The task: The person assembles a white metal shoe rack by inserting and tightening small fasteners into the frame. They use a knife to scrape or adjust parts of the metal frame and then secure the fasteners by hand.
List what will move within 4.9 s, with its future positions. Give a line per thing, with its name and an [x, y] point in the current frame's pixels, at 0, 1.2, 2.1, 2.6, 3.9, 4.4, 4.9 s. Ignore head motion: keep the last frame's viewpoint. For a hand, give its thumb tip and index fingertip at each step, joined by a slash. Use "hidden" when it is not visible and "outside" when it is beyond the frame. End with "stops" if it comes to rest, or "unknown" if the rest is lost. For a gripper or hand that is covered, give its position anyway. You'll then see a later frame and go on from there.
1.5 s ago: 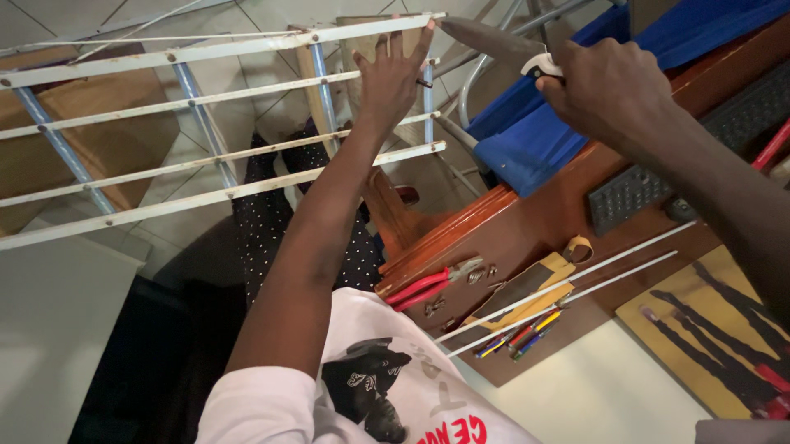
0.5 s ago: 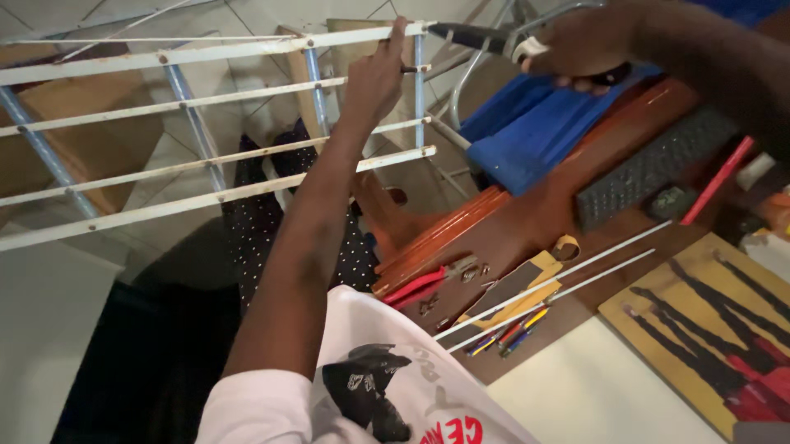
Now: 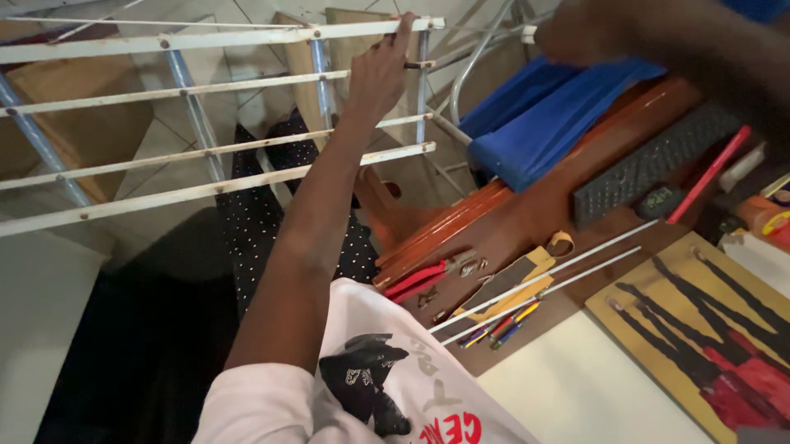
kitchen knife with black and white handle: [521, 33] [495, 35] [497, 49] [511, 35] [495, 30] [498, 35] [512, 38]
right hand: [533, 41]/[553, 52] [535, 63]/[542, 62] [526, 68]/[549, 73] [532, 49]/[552, 60] [535, 46]/[548, 45] [526, 57]/[550, 34] [545, 50]/[559, 39]

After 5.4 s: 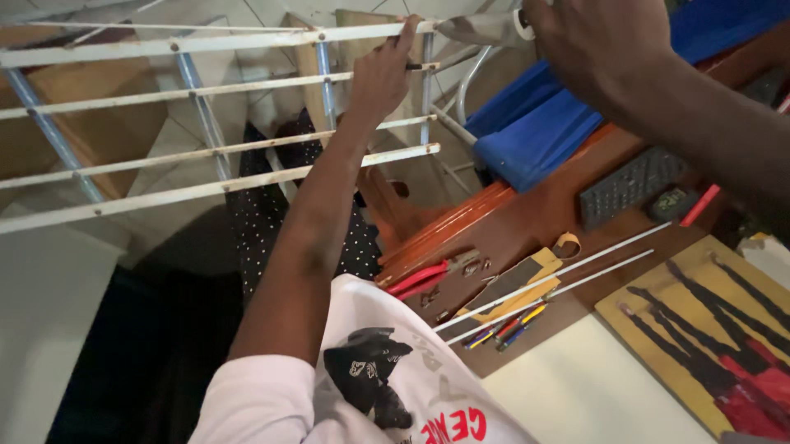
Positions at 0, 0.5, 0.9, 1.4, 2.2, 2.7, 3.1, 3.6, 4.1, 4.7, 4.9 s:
kitchen knife with black and white handle: [504, 27] [502, 32] [503, 37] [505, 27] [529, 22] [550, 152] [561, 217] [529, 185] [504, 217] hidden hidden
small black screwdriver: [412, 67] [413, 63] [411, 63] [412, 60] [411, 59] [406, 65] [394, 71] hidden hidden outside outside
left hand: [404, 65]/[412, 15] [405, 62]/[411, 12] [403, 58]/[410, 12] [402, 59]/[410, 8] [401, 61]/[409, 12] [398, 58]/[405, 12] [392, 64]/[393, 22] [322, 148]/[316, 141] [85, 293]/[80, 288] outside outside
right hand: [554, 28]/[553, 14] [547, 34]/[561, 21] [550, 55]/[572, 44] [557, 37]/[572, 15] [563, 30]/[576, 33] [612, 51]/[621, 51] [526, 239]/[522, 236] [490, 209]/[502, 211] [415, 215]/[428, 205] outside outside

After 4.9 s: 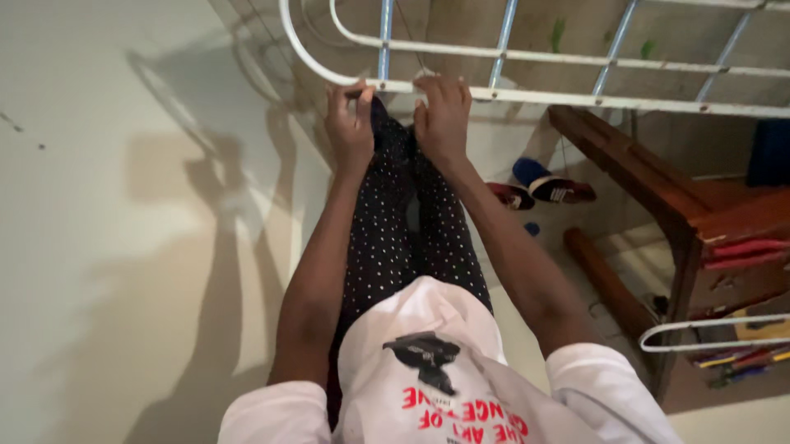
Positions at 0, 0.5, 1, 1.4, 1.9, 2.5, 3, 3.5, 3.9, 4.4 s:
left hand: [368, 89]/[363, 81] [375, 77]/[369, 75] [382, 83]/[374, 76] [382, 90]/[379, 86] [358, 97]/[353, 98] [354, 125]/[349, 118] [342, 114]/[339, 112] [345, 105]/[336, 92] [340, 107]/[329, 104] [336, 106]/[320, 105]
right hand: [421, 102]/[419, 81] [419, 95]/[417, 76] [415, 96]/[416, 72] [416, 100]/[417, 85] [413, 105]/[414, 87] [358, 92]/[343, 89] [348, 89]/[338, 84] [344, 86]/[333, 84] stops

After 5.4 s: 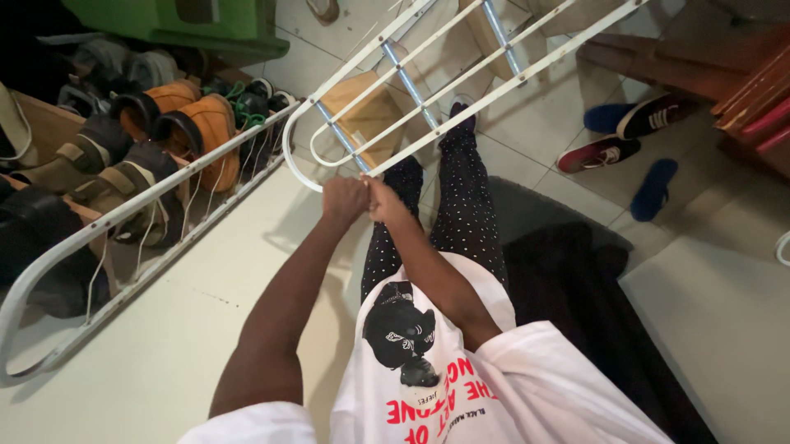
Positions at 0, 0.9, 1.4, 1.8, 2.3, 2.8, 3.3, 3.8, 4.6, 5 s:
left hand: [364, 193]/[357, 194] [368, 201]/[362, 199] [365, 203]/[357, 198] [359, 198]/[351, 195] [361, 201]/[352, 193] [360, 203]/[353, 199] [361, 196]/[356, 195] [357, 208]/[350, 192] [363, 171]/[362, 182] [359, 182]/[359, 172]
right hand: [358, 167]/[353, 174] [359, 175]/[347, 179] [359, 176]/[344, 181] [352, 175]/[348, 181] [354, 177]/[345, 182] [354, 182]/[346, 186] [359, 183]/[346, 186] [348, 176]/[341, 183] [364, 181]/[361, 176] [369, 175]/[360, 172]

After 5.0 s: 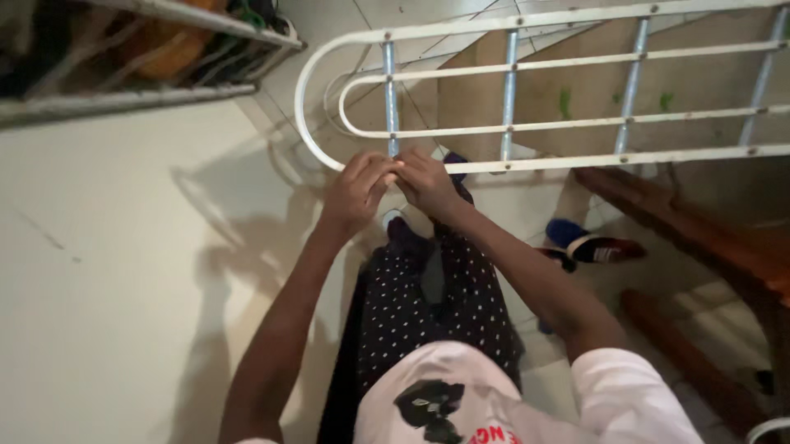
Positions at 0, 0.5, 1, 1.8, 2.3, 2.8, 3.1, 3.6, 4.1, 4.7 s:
small black screwdriver: hidden [369, 170] [337, 178] [367, 193] [367, 196] [365, 194] [360, 189] [360, 198] [367, 195] [356, 205]
left hand: [393, 176]/[398, 163] [389, 167]/[377, 162] [341, 183]/[346, 172] [390, 202]/[371, 189] [380, 199]/[369, 186] [369, 186]/[372, 184] [376, 194]/[364, 172] [379, 201]/[365, 196] [388, 200]/[370, 195] [378, 211]/[361, 197]
right hand: [393, 174]/[389, 162] [379, 177]/[375, 168] [348, 195]/[344, 178] [385, 203]/[383, 197] [383, 204]/[378, 199] [383, 192]/[378, 189] [381, 194]/[376, 191] [381, 210]/[373, 201] [376, 219]/[377, 210] [377, 214]/[378, 209]

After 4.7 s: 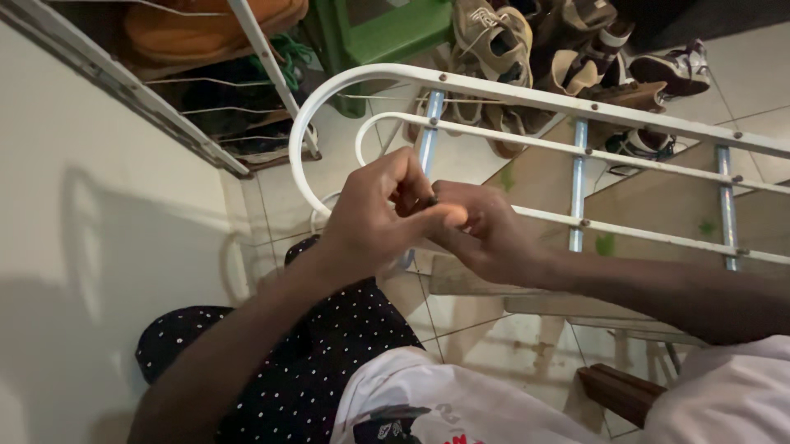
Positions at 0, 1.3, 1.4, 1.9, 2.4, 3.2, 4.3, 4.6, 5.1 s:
small black screwdriver: [425, 203] [432, 193] [432, 191] [434, 192] [437, 188] [438, 164] stops
left hand: [458, 218]/[427, 199] [440, 183]/[446, 181] [446, 185]/[442, 185] [448, 190]/[444, 188] [454, 186]/[445, 182] [465, 173]/[435, 160] [453, 171]/[449, 158] [464, 171]/[435, 168] [466, 174]/[435, 171]
right hand: [424, 228]/[426, 223] [430, 208]/[415, 203] [431, 205]/[415, 202] [430, 207]/[417, 202] [435, 204]/[421, 203] [428, 193]/[418, 180] [439, 193]/[424, 189] [434, 199]/[422, 189] [437, 199]/[429, 194]

